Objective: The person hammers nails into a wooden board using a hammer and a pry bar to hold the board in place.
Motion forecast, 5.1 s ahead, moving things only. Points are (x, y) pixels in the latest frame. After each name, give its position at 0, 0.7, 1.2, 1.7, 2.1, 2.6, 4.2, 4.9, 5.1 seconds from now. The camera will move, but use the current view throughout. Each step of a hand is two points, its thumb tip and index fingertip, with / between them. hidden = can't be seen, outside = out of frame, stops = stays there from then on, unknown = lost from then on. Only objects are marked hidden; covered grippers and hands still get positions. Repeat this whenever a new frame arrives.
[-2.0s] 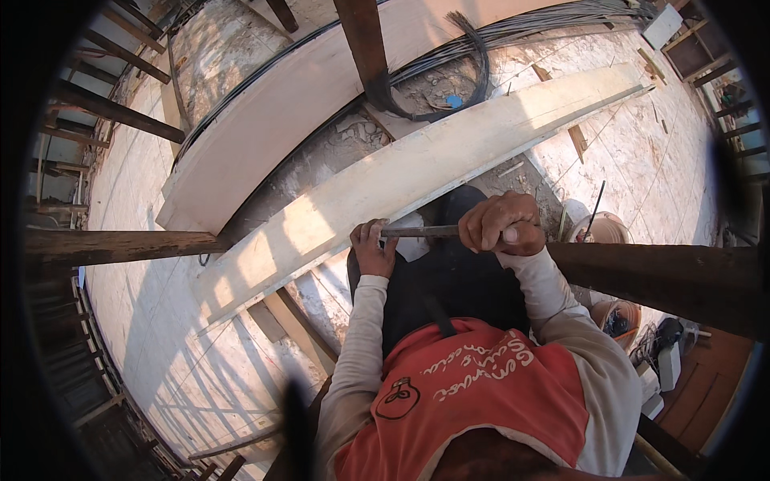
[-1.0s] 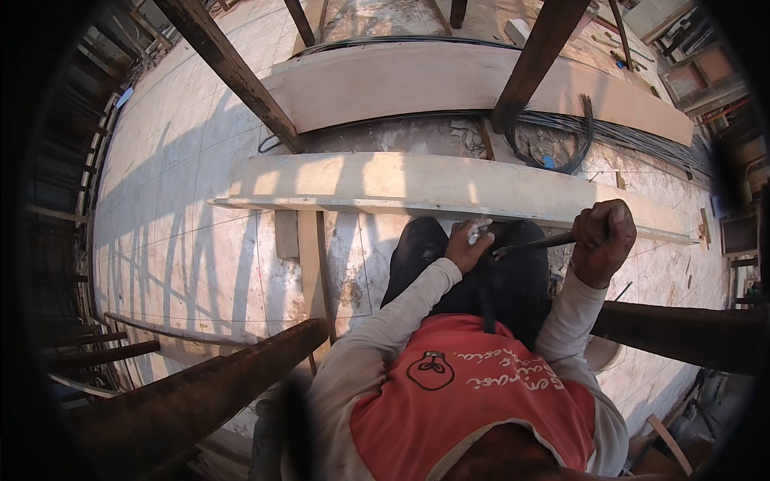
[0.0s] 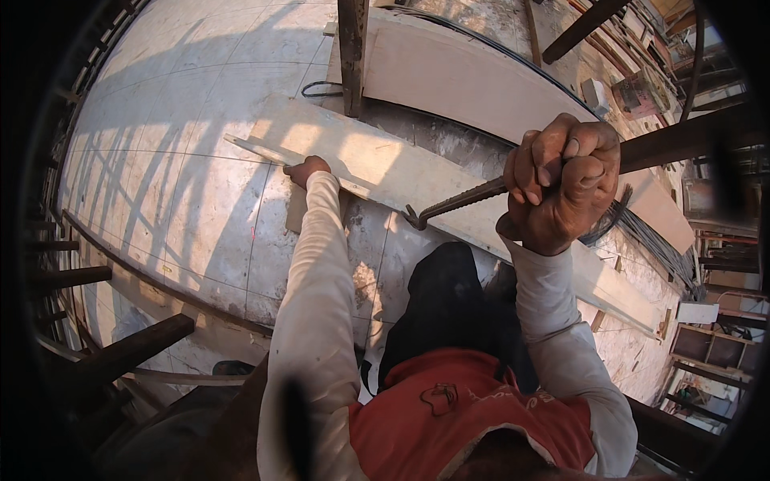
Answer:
long pale L-shaped wooden board: (415, 186) (405, 193) (398, 200) (443, 198) (480, 206) (533, 237) (541, 232) (551, 255) (557, 256)
metal pry bar: (472, 196) (301, 144) (329, 165) (440, 231) (449, 224) (507, 307) (557, 263) (443, 173) (418, 171)
left hand: (307, 163)/(290, 170) (312, 159)/(292, 168) (310, 156)/(290, 168) (300, 162)/(282, 168) (302, 145)/(279, 162) (395, 220)/(398, 192) (364, 138)/(369, 141) (367, 166)/(377, 175) (368, 167)/(380, 176)
right hand: (595, 162)/(572, 146) (225, 87)/(242, 80) (226, 119)/(245, 136) (540, 283)/(528, 289) (546, 242)/(532, 267) (597, 340)/(577, 357) (688, 294)/(662, 315) (471, 75)/(466, 129) (397, 58)/(402, 103)

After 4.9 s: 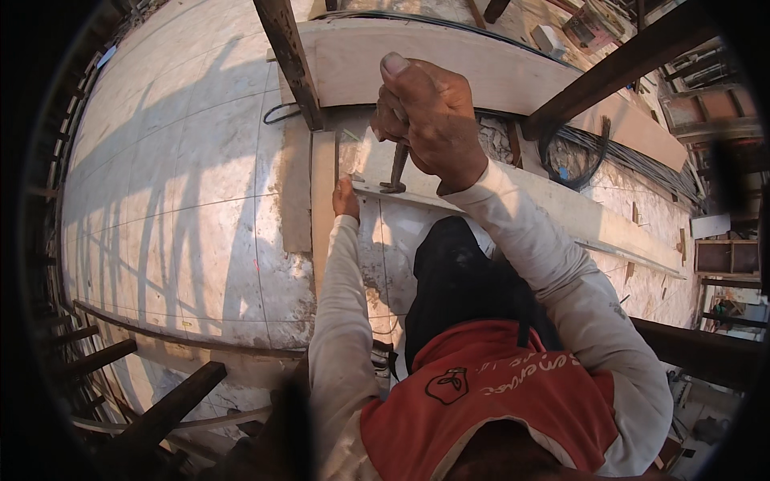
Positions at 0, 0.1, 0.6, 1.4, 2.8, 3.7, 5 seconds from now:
long pale L-shaped wooden board: (541, 207) (547, 206) (542, 202) (587, 221) (583, 230) (641, 256) (637, 263)
metal pry bar: (399, 159) (371, 164) (327, 165) (540, 256) hidden (584, 387) (584, 387)
left hand: (343, 174)/(356, 179) (345, 174)/(359, 179) (349, 176)/(360, 179) (411, 212)/(411, 196) (493, 228)/(503, 202) (482, 211)/(479, 197) (485, 217)/(476, 193)
right hand: (389, 60)/(404, 110) (317, 69)/(338, 107) (270, 100)/(298, 139) (634, 267)/(615, 291) (618, 377)/(601, 389) (530, 332)/(523, 339) (657, 326)/(679, 330)

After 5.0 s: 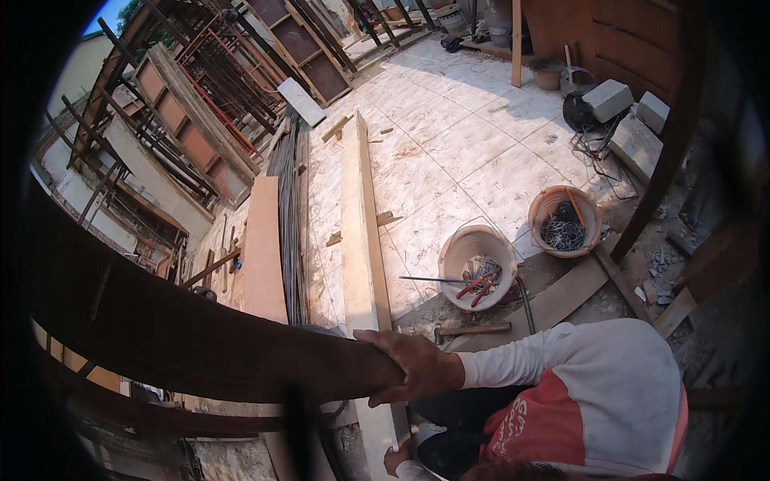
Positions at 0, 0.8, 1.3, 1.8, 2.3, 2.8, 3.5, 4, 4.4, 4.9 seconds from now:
long pale L-shaped wooden board: (363, 265) (359, 271) (352, 341) (344, 340) (346, 347) (351, 357) (350, 362) (353, 360) (350, 374) (353, 390)
right hand: (374, 406)/(356, 334) (377, 399)/(362, 330) (394, 386)/(392, 311) (403, 371)/(405, 305) (397, 374)/(402, 308) (401, 364)/(400, 306) (394, 368)/(395, 304) (392, 373)/(391, 302) (398, 363)/(393, 302) (402, 351)/(400, 293)

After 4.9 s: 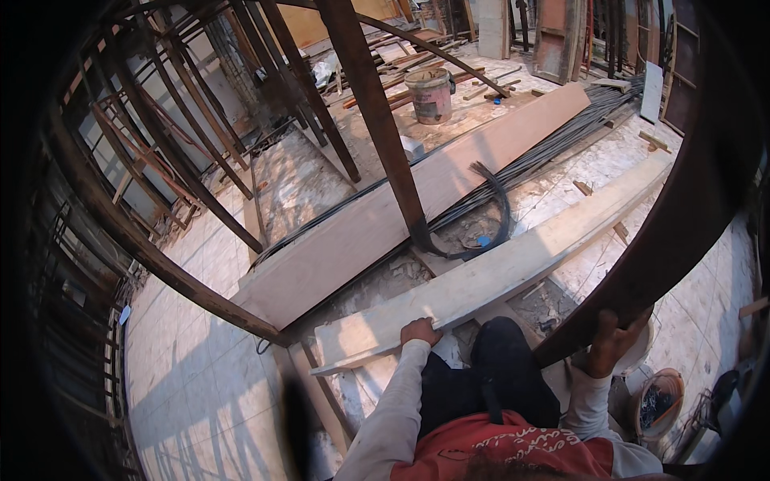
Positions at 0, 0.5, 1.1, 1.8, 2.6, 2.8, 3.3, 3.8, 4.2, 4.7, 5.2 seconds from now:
long pale L-shaped wooden board: (499, 267) (487, 274) (473, 286) (484, 282) (512, 264) (500, 273) (494, 278) (488, 284) (481, 289) stops
wooden-handled hammer: hidden (564, 372) (564, 372) (564, 372) (583, 367) (583, 383) (580, 427) (450, 281) (416, 269) (418, 269) (421, 277)
left hand: (440, 333)/(429, 325) (439, 331)/(430, 321) (441, 331)/(434, 323) (440, 341)/(437, 332) (435, 334)/(427, 323) (440, 334)/(431, 324) (419, 303)/(407, 294) (419, 306)/(409, 294) stops
right hand: (608, 308)/(645, 286) (616, 298)/(648, 277) (621, 294)/(653, 271) (617, 301)/(655, 276) (562, 375)/(573, 358) (573, 372)/(578, 358) (577, 456)/(574, 467) (481, 329)/(485, 316) (446, 296)/(449, 299) (449, 300)/(455, 290) (452, 311)/(458, 301)

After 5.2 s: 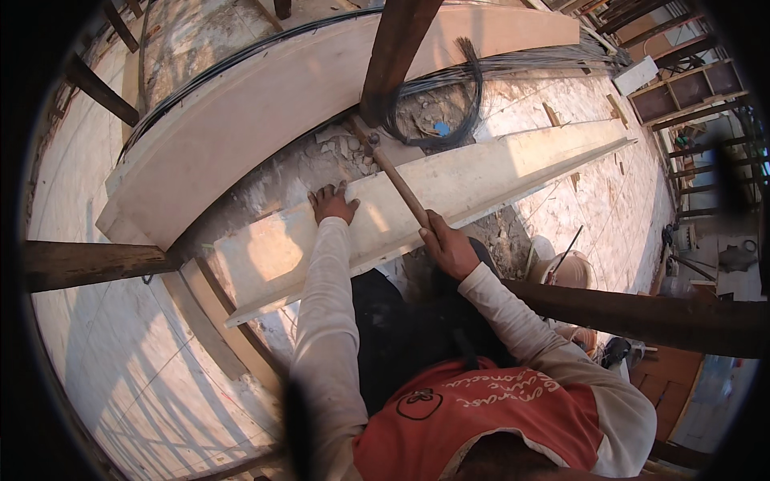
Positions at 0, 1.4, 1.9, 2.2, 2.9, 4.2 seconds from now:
long pale L-shaped wooden board: (436, 190) (439, 189) (443, 193) (450, 188) (488, 197) (486, 192)
wooden-handled hammer: (399, 183) (398, 190) (416, 179) (415, 197) (432, 250) (455, 249)
left hand: (357, 202)/(343, 181) (361, 193)/(343, 179) (363, 179)/(349, 172) (364, 177)/(350, 166) (399, 192)/(387, 174) (378, 180)/(361, 164)
right hand: (424, 230)/(428, 214) (433, 223)/(435, 210) (448, 228)/(449, 211) (447, 248)/(448, 233) (464, 236)/(474, 237) (476, 294)/(467, 279)

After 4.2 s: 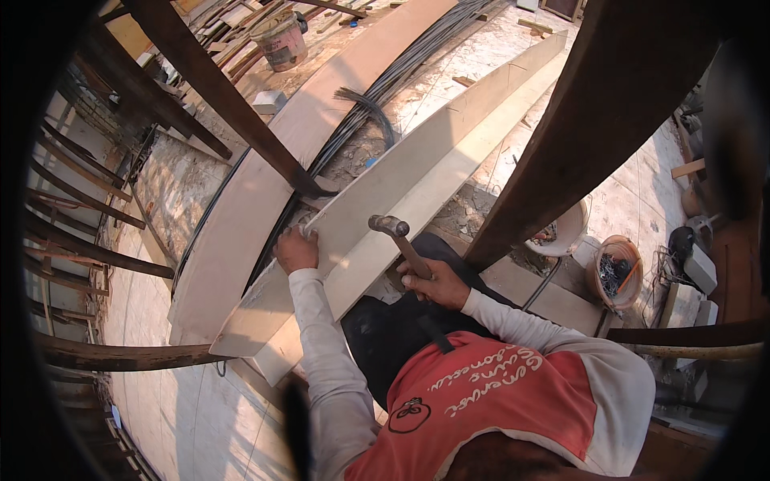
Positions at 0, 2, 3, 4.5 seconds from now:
long pale L-shaped wooden board: (403, 192) (377, 212) (369, 226) hidden
wooden-handled hammer: (407, 249) (492, 290) (409, 282) (330, 231)
left hand: (315, 234)/(300, 231) (347, 289)/(338, 279) (314, 278)/(298, 270) unknown
right hand: (405, 275)/(402, 268) (461, 310)/(453, 305) (425, 322)/(427, 314) (348, 236)/(351, 231)

